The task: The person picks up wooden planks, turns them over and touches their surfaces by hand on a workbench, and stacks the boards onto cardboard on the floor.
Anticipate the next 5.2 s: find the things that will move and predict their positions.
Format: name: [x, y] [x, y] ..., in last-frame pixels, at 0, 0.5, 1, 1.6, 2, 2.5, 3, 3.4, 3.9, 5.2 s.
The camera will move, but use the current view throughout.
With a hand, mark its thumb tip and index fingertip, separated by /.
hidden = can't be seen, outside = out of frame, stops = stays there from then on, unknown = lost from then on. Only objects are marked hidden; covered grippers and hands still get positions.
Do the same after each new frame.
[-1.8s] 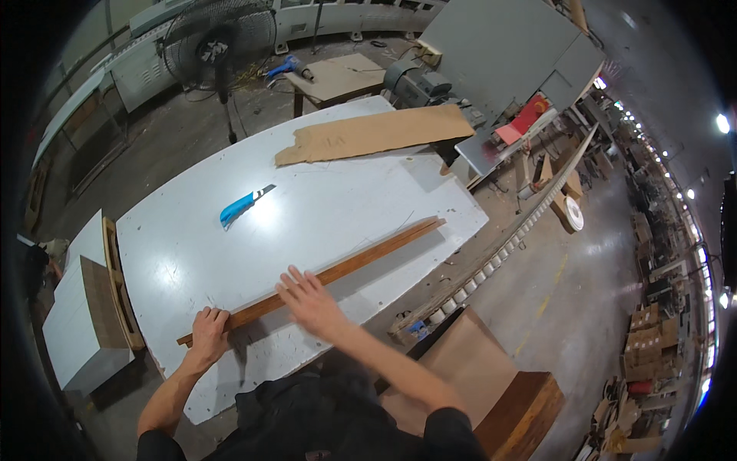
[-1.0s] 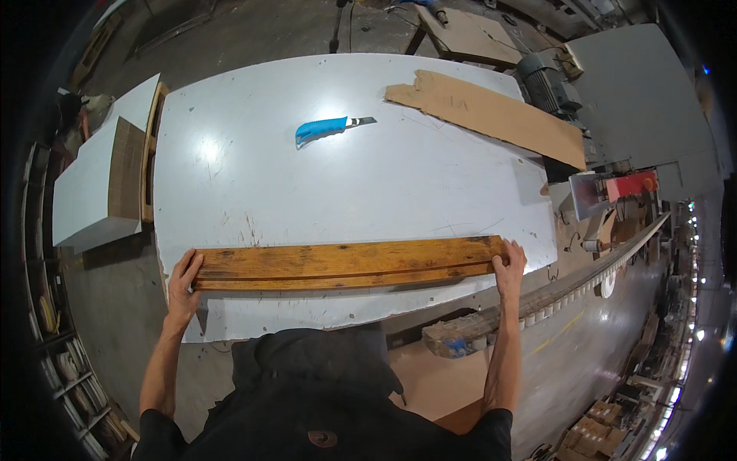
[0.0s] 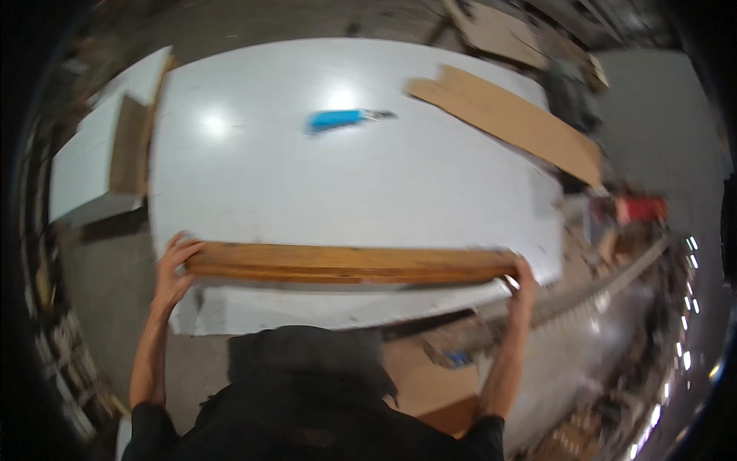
stack of brown wood-grain planks: [349, 264] [320, 234] [330, 234] [344, 243] [348, 238] [350, 233] [349, 245] stops
brown wood-grain plank: hidden hidden [598, 213] [598, 213] [598, 213] [598, 213] [578, 239] [541, 302] [500, 358] [381, 307]
left hand: [195, 270]/[203, 245] [209, 216]/[214, 212] [192, 207]/[201, 204] [182, 212]/[190, 207] [174, 210]/[181, 208] [213, 217]/[207, 201] [470, 225]/[463, 221] [300, 361]/[309, 364] [295, 425]/[312, 425] [161, 228]/[159, 223]
right hand: [525, 263]/[522, 256] [446, 232]/[453, 211] [428, 241]/[432, 217] [464, 224]/[467, 223] [422, 267]/[447, 228] [548, 230]/[541, 220] [526, 231]/[522, 225] [584, 235]/[566, 218] [550, 215]/[535, 192] [424, 256]/[418, 267]

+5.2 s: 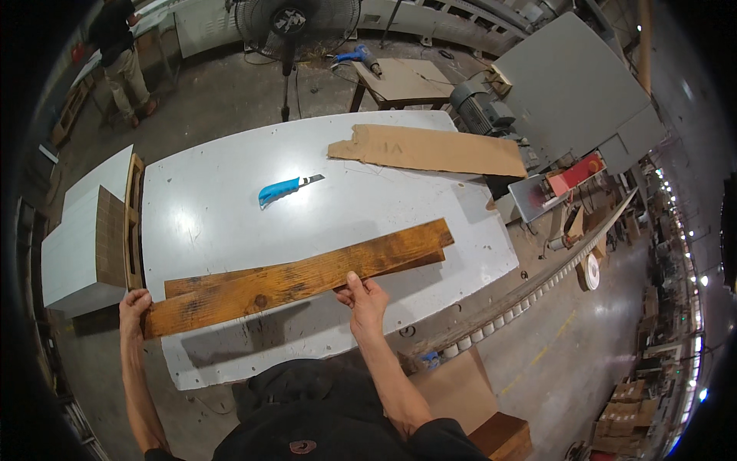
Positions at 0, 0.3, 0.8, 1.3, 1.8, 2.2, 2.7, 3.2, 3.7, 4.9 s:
brown wood-grain plank: [297, 280] [294, 275] [290, 259] [328, 264] [337, 253] [337, 253] [337, 253] [337, 253] hidden hidden
brown wood-grain plank: hidden hidden [526, 181] [526, 181] [475, 204] [440, 238] [406, 263] [349, 287] [310, 270] [318, 268]
left hand: [151, 296]/[148, 294] [157, 271]/[150, 263] [213, 288]/[203, 267] [212, 287]/[204, 265] [397, 228]/[392, 227] [311, 271]/[307, 265] [239, 318]/[237, 312] [161, 311]/[164, 323] [168, 285]/[160, 280] [175, 288]/[169, 281]
right hand: [354, 272]/[355, 284] [346, 283]/[347, 290] [372, 268]/[377, 240] [493, 231]/[488, 231] [446, 219]/[444, 221] [494, 210]/[493, 214] [467, 228]/[475, 208] [476, 228]/[471, 232] [437, 236]/[437, 236] [430, 234]/[431, 241]

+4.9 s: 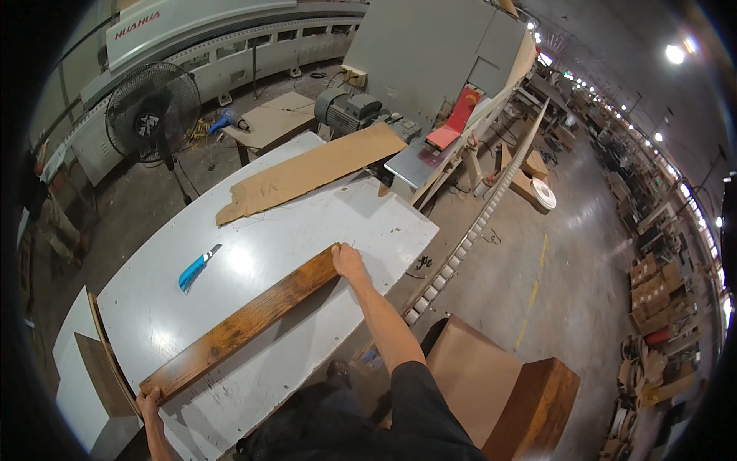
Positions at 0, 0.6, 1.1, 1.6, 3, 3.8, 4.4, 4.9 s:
brown wood-grain plank: [248, 322] [242, 325] [227, 339] [234, 335] [243, 332] [219, 374] [206, 359] [211, 349]
left hand: [157, 388]/[152, 386] [159, 385]/[156, 384] [159, 396]/[154, 399] [197, 352]/[193, 348] [145, 388]/[129, 383] [151, 427]/[154, 420] [171, 441]/[137, 425] [163, 431]/[130, 413]
right hand: [333, 246]/[339, 252] [330, 248]/[333, 249] [396, 213]/[390, 215] [392, 177]/[383, 176] [327, 274]/[339, 284] [299, 255]/[306, 260] [307, 238]/[294, 240] [315, 237]/[299, 240]

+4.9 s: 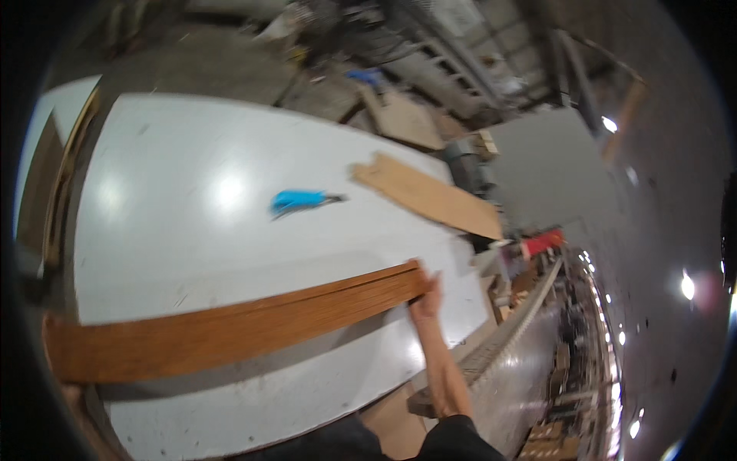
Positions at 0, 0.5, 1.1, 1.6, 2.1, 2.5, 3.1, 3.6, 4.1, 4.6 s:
stack of brown wood-grain planks: [253, 337] [415, 439] outside [471, 457] outside outside hidden hidden hidden hidden
brown wood-grain plank: [253, 309] [415, 407] [452, 451] [465, 458] [429, 458] outside outside outside stops
left hand: [93, 372]/[48, 303] [87, 337]/[89, 170] [503, 346]/[535, 274] [529, 419]/[526, 399] [478, 431]/[474, 424] [443, 440]/[439, 436] [432, 446]/[429, 445] [434, 442]/[434, 435] [424, 449]/[421, 449] [439, 439]/[431, 438]
right hand: [439, 272]/[414, 260] [529, 411]/[511, 393] outside outside outside outside outside outside outside outside

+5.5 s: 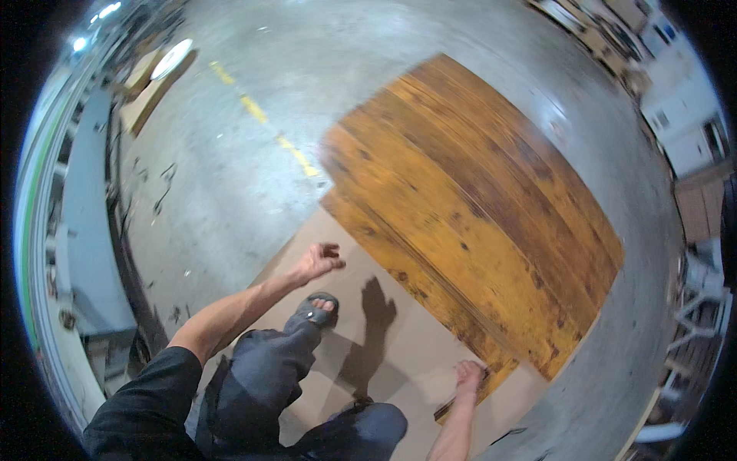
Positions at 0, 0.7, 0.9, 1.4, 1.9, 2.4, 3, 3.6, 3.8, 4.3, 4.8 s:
left hand: [337, 258]/[335, 250] outside unknown
right hand: [472, 362]/[470, 357] outside outside outside unknown

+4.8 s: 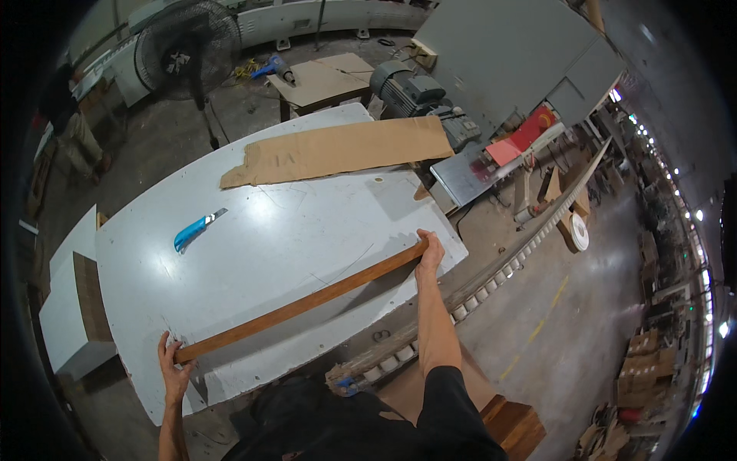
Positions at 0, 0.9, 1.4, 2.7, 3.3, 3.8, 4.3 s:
brown wood-grain plank: [302, 302] [295, 273] [297, 285] [245, 306] [245, 306] hidden hidden
brown wood-grain plank: hidden [476, 178] [476, 178] [343, 253] [315, 290] [240, 319] [281, 307]
left hand: [189, 362]/[178, 349] [176, 332]/[173, 323] [177, 341]/[174, 330] [241, 332]/[244, 320] [187, 382]/[180, 374] [165, 341]/[165, 336] [161, 332]/[161, 337]
right hand: [430, 232]/[420, 230] [323, 291]/[316, 263] [333, 299]/[322, 267] [279, 308]/[284, 289] [396, 217]/[376, 211] [356, 295]/[355, 297] [400, 286]/[388, 256]

